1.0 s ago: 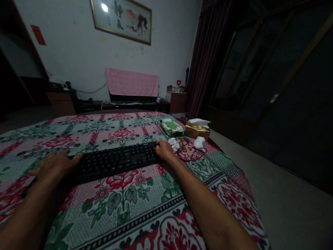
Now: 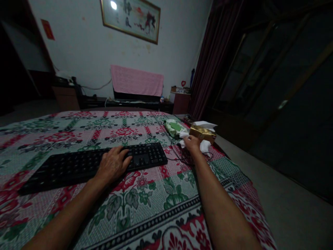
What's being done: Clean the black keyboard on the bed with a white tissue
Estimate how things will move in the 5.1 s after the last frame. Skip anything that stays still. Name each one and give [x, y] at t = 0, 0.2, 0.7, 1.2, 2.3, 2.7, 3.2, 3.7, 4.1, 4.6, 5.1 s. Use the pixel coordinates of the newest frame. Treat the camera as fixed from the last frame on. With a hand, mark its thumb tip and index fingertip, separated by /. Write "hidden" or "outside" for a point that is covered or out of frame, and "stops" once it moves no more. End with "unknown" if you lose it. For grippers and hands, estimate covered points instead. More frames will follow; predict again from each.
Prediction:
black-handled metal keycap puller: hidden hidden hidden [176, 144] [176, 146] [164, 136] [158, 141] [164, 142] [165, 143] [163, 143] [156, 140]
left hand: [130, 157]/[128, 151] [130, 157]/[129, 151] [130, 157]/[128, 151] [130, 157]/[128, 152] [130, 157]/[128, 151] [130, 156]/[128, 150] [126, 154]/[119, 147] [129, 158]/[121, 151] [132, 158]/[121, 153] [134, 160]/[123, 155] [135, 160]/[131, 154]
right hand: [185, 138]/[185, 138] [189, 136]/[189, 138] [176, 143]/[171, 142] [178, 147]/[176, 144] [179, 145]/[180, 141] [164, 134]/[164, 132] [158, 137]/[162, 136] [162, 139]/[163, 139] [163, 141]/[162, 140] [163, 140]/[163, 139] [149, 142]/[151, 139]

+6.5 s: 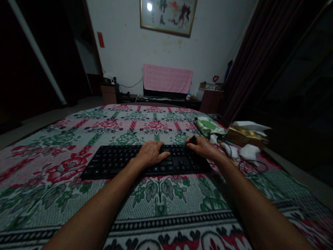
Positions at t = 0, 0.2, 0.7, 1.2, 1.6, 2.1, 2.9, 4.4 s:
black-handled metal keycap puller: [193, 140] [192, 139] [189, 139] [188, 138] [185, 136] stops
left hand: [169, 153]/[163, 146] [169, 153]/[163, 147] [169, 153]/[163, 146] [173, 169]/[167, 144] [172, 174]/[168, 144] [172, 173]/[168, 144] unknown
right hand: [188, 145]/[186, 145] [186, 143]/[185, 141] [183, 142]/[183, 139] [183, 142]/[183, 139] [181, 142]/[181, 140] stops

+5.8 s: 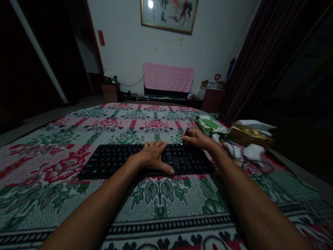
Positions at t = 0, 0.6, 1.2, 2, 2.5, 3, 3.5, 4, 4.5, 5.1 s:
black-handled metal keycap puller: [187, 133] [189, 131] [177, 130] [171, 135] [177, 134] [184, 128] [182, 126] [182, 126] [192, 121] [195, 125]
black keycap: hidden [183, 139] [167, 138] [166, 140] [170, 135] [179, 132] [179, 132] hidden hidden hidden
right hand: [181, 138]/[183, 140] [183, 134]/[184, 136] [170, 131]/[171, 134] [164, 141]/[166, 144] [170, 136]/[173, 139] [180, 130]/[183, 132] [179, 129]/[183, 130] [179, 129]/[181, 129] [189, 120]/[184, 123] [190, 126]/[190, 130]

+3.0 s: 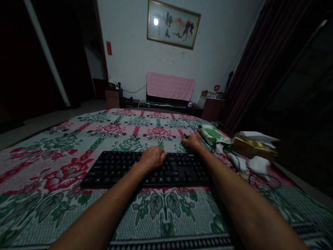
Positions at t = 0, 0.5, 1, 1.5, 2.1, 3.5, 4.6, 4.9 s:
black-handled metal keycap puller: [186, 137] [184, 135] [185, 135] [195, 130] [199, 135] [190, 144] [188, 144] [187, 145]
left hand: [165, 153]/[162, 158] [165, 153]/[162, 157] [165, 153]/[162, 157] [165, 153]/[162, 158] [174, 174]/[169, 154] [174, 180]/[169, 153] [175, 180]/[169, 153] unknown
right hand: [183, 139]/[186, 141] [182, 138]/[185, 139] [181, 138]/[184, 138] [193, 130]/[187, 132] [194, 136]/[193, 139] [183, 148]/[184, 150] [182, 150]/[182, 148] [181, 152]/[181, 150]

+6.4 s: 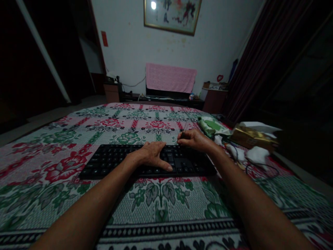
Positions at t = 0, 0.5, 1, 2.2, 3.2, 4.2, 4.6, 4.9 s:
black-handled metal keycap puller: [183, 134] [184, 134] [183, 134] [183, 138] [180, 132] [176, 138] [181, 134] [186, 125]
black keycap: hidden hidden hidden [177, 146] [170, 142] [169, 143] [173, 138] [180, 131]
right hand: [178, 142]/[179, 142] [178, 141]/[179, 141] [178, 140]/[179, 140] [179, 143]/[179, 143] [174, 134]/[175, 136] [167, 143]/[172, 146] [173, 138]/[175, 142] [182, 129]/[182, 130]

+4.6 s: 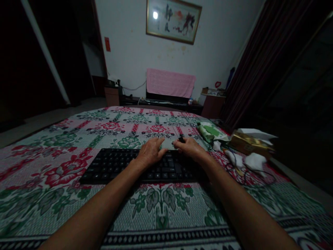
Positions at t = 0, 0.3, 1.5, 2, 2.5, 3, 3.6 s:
black-handled metal keycap puller: [181, 140] [186, 131] [191, 128] [188, 132] [184, 140] [181, 141] [180, 141]
black keycap: [173, 143] [180, 135] hidden hidden hidden hidden hidden
left hand: [166, 150]/[165, 141] [164, 151]/[160, 154] stops
right hand: [173, 143]/[175, 147] [181, 134]/[182, 135] [192, 124]/[187, 127] [183, 133]/[181, 137] [177, 146]/[178, 143] [176, 148]/[175, 146] [175, 147]/[175, 147]

